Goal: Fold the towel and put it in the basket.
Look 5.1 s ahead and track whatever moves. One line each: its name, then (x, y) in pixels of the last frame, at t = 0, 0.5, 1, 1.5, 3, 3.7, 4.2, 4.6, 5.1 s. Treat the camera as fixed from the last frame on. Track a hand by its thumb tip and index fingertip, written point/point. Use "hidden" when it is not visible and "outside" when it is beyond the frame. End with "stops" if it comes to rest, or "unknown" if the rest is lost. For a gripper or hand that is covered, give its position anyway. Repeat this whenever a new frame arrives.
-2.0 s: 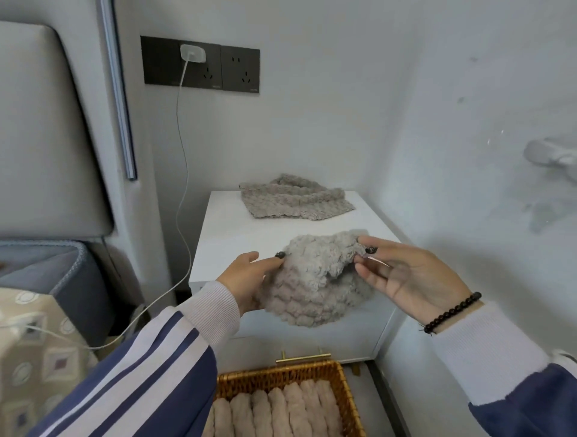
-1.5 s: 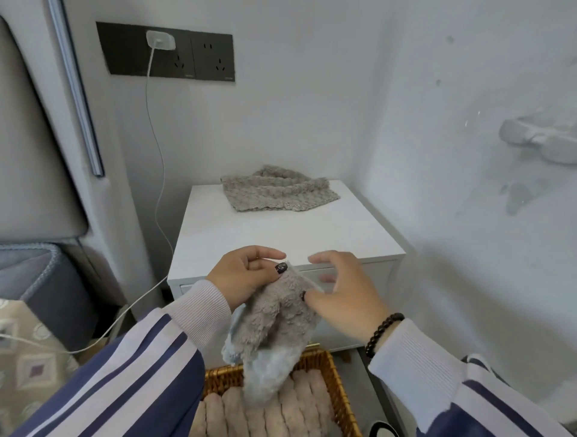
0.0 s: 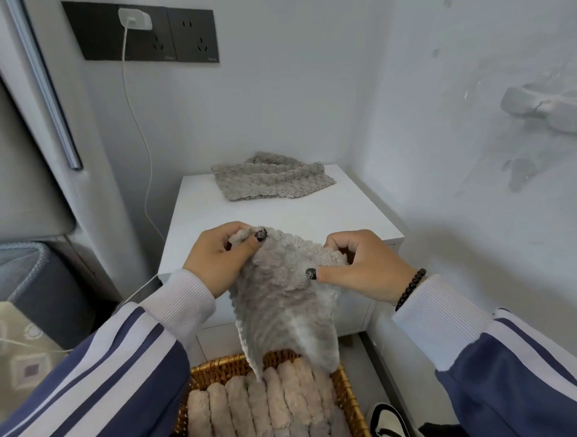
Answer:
gray textured towel: (287, 297) (270, 284) (265, 254) (266, 230) (267, 229) (264, 229) (266, 234) (266, 234) (271, 243)
left hand: (262, 232)/(260, 244) (193, 201)/(194, 209) (189, 200)/(183, 231) (198, 178)/(203, 191) (206, 243)/(207, 216) (253, 218)/(246, 203) (228, 220)/(215, 207) (226, 226)/(203, 227) (224, 239)/(214, 231)
right hand: (306, 271)/(341, 265) (329, 251)/(352, 252) (327, 208)/(350, 209) (310, 184)/(318, 187) (327, 229)/(323, 218) (264, 220)/(261, 202) (300, 213)/(310, 198) (304, 219)/(318, 199) (310, 222)/(339, 212)

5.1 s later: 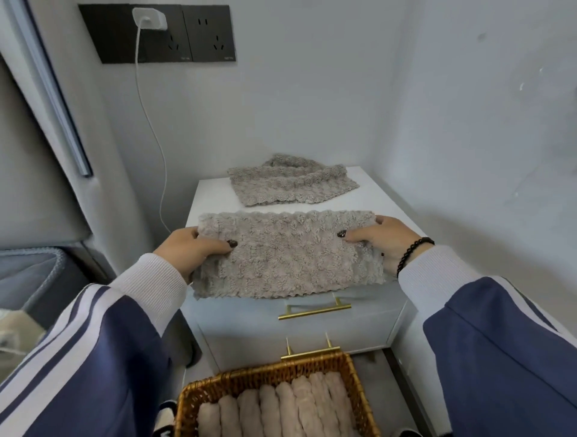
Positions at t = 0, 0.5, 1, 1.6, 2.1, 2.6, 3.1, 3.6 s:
gray textured towel: (288, 254) (281, 290) (284, 292) (283, 290) (286, 278) (300, 319) (304, 289) (331, 293)
left hand: (238, 250)/(228, 240) (197, 276)/(204, 274) (263, 256)/(279, 260) (281, 256)/(287, 252) (244, 242)/(264, 247) (283, 308)/(286, 290) (273, 279)/(282, 264) (278, 294)/(301, 269)
right hand: (331, 232)/(363, 220) (350, 257)/(365, 228) (298, 261)/(313, 218) (295, 293)/(288, 227) (307, 259)/(308, 258) (316, 310)/(306, 276) (328, 307)/(317, 273) (394, 317)/(352, 265)

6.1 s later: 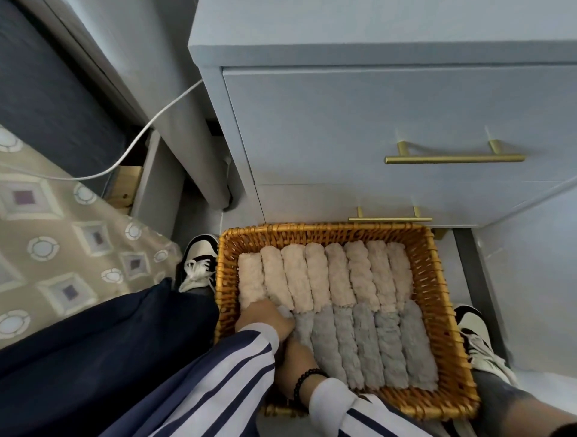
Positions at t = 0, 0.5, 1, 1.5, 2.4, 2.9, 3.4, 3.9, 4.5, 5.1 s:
gray textured towel: (285, 323) (278, 343) (277, 317) (288, 320) (286, 382) (286, 382) hidden hidden hidden hidden
left hand: (292, 316)/(275, 316) (280, 301)/(274, 304) (282, 286)/(270, 302) (288, 281)/(274, 279) (314, 270)/(310, 274) (398, 253)/(400, 214) outside outside outside (450, 28)/(440, 20)
right hand: (276, 358)/(277, 345) (276, 355)/(283, 324) (270, 375)/(259, 359) (269, 370)/(259, 343) (387, 318)/(365, 309) (554, 254)/(504, 239) outside outside outside unknown

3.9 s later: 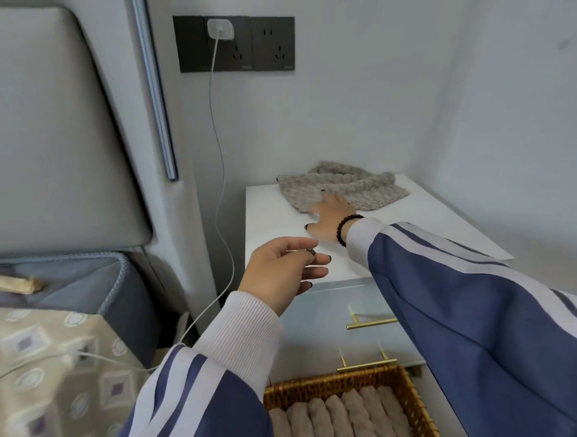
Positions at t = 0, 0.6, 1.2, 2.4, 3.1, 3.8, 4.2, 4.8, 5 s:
gray textured towel: (341, 187) (339, 221) (382, 266) (365, 275) (351, 250) (346, 261) (339, 251) (346, 245) (346, 246)
left hand: (307, 254)/(317, 243) (301, 264)/(306, 248) (349, 286)/(344, 286) (299, 251)/(299, 260) (292, 223)/(298, 220) (293, 269)/(291, 241) (294, 255)/(292, 234) (299, 257)/(287, 235) (306, 264)/(291, 237)
right hand: (308, 224)/(310, 210) (343, 261)/(350, 246) (425, 278)/(431, 253) (447, 215)/(439, 222) (403, 193)/(404, 191) (418, 264)/(415, 256) (403, 244)/(395, 236) (427, 238)/(412, 226) (425, 245)/(414, 234)

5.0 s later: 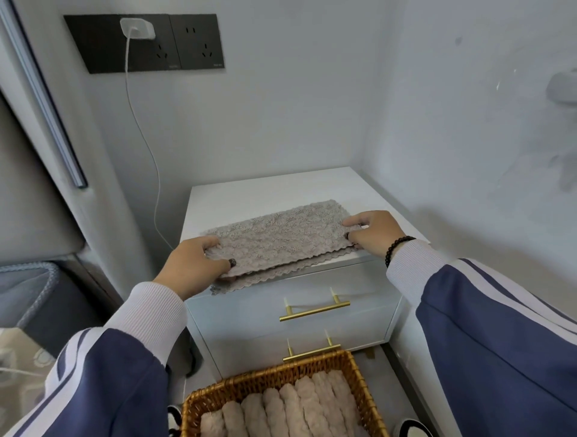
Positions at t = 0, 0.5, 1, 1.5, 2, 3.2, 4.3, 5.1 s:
gray textured towel: (279, 241) (276, 245) (273, 247) (278, 247) (290, 251) (304, 307) (299, 287) (312, 285)
left hand: (231, 262)/(220, 236) (231, 267)/(206, 235) (248, 241)/(235, 223) (222, 237)/(223, 230) (223, 247)/(216, 242) (273, 266)/(285, 273) (257, 258)/(276, 258) (291, 285)/(293, 272)
right hand: (350, 237)/(340, 226) (343, 226)/(339, 219) (276, 232)/(268, 218) (319, 215)/(320, 219) (336, 227)/(341, 227) (330, 268)/(333, 253) (315, 287)/(318, 281) (334, 293)/(328, 284)

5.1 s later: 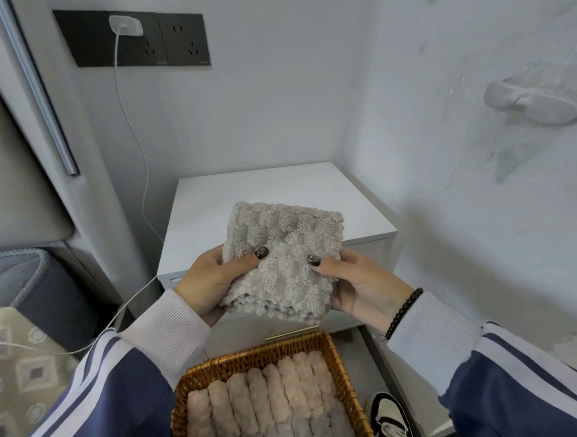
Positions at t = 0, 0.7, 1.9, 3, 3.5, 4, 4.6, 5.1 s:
gray textured towel: (284, 261) (292, 259) (229, 406) outside outside outside outside outside
left hand: (265, 260)/(268, 251) (261, 276)/(274, 236) (199, 434)/(213, 401) outside outside outside outside (204, 403)/(188, 389)
right hand: (302, 266)/(299, 262) (333, 267)/(309, 233) outside/(235, 388) outside unknown

